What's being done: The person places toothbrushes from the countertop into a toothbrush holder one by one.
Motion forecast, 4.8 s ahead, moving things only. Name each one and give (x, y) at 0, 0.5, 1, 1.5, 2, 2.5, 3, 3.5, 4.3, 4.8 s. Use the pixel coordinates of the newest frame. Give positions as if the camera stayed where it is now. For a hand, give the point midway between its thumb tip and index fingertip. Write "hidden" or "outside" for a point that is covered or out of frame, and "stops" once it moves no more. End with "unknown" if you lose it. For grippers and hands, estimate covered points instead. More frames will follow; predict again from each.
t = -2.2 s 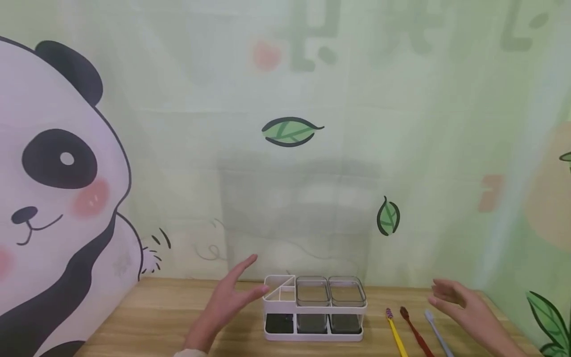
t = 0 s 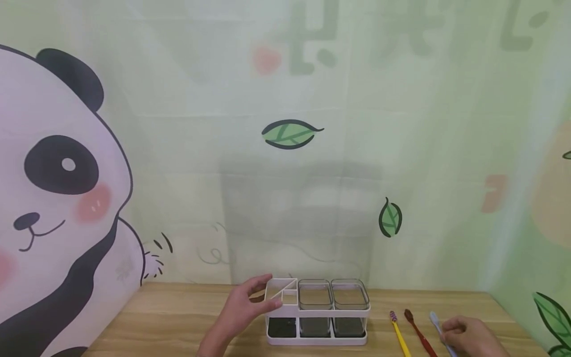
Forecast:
light blue toothbrush: hidden hidden (446, 331) (444, 319) (431, 309) (411, 290) (391, 277) (363, 268) (334, 253) (320, 252)

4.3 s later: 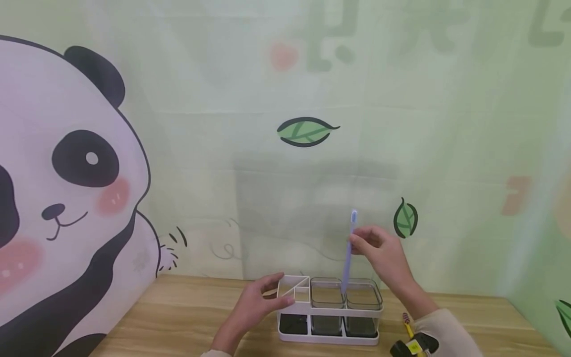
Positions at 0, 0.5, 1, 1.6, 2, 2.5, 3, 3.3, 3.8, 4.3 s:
light blue toothbrush: (349, 253) (334, 251) (319, 250) (304, 256) (301, 265) (299, 274) (299, 281) (298, 284) (298, 288) (298, 289)
right hand: (342, 232) (329, 230) (315, 229) (300, 236) (296, 244) (294, 252) (294, 258) (293, 261) (293, 265) (292, 267)

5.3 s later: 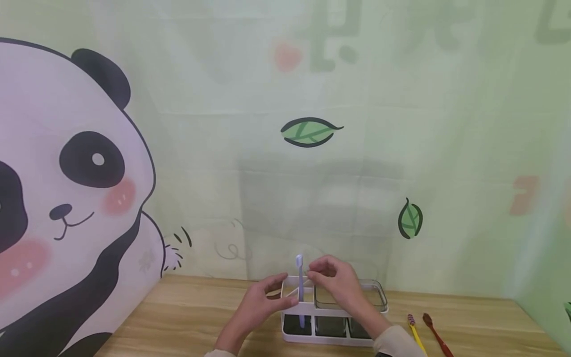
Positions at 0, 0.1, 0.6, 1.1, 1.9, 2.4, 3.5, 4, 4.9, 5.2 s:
right hand: (304, 263) (307, 262) (327, 260) (361, 263) (405, 265) (421, 276) (425, 305) (424, 315) (421, 322) unknown

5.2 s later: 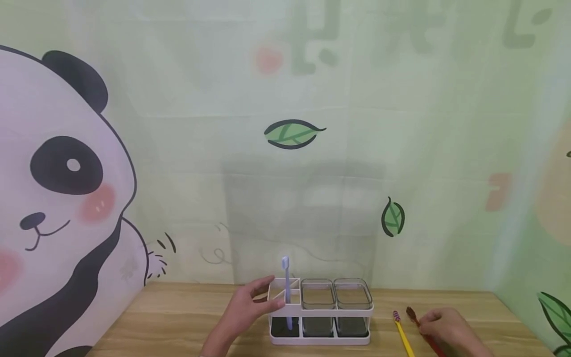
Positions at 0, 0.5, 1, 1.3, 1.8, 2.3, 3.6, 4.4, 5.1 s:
dark red toothbrush: (429, 334) (435, 329) (431, 318) (425, 314) (410, 299) (385, 283) (305, 256) (300, 270) (297, 286)

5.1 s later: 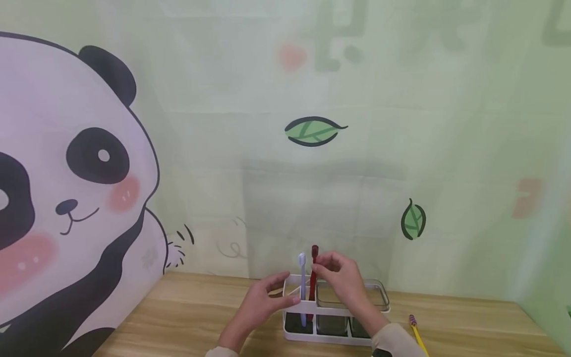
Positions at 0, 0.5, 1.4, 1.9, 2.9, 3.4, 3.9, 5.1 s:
right hand: (308, 258) (308, 264) (310, 265) (327, 261) (372, 267) (388, 271) (403, 283) (409, 319)

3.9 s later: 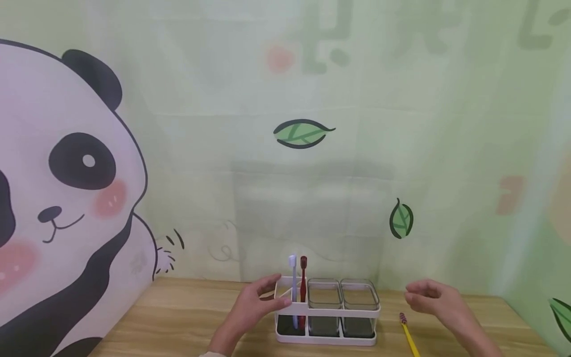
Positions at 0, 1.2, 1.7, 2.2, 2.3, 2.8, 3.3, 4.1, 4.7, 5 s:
yellow toothbrush: (410, 338) (410, 338) (411, 339) (411, 340) (411, 341) (413, 337) (420, 326) (416, 309) (404, 291) (392, 281)
right hand: (392, 282) (400, 317) (394, 321) unknown

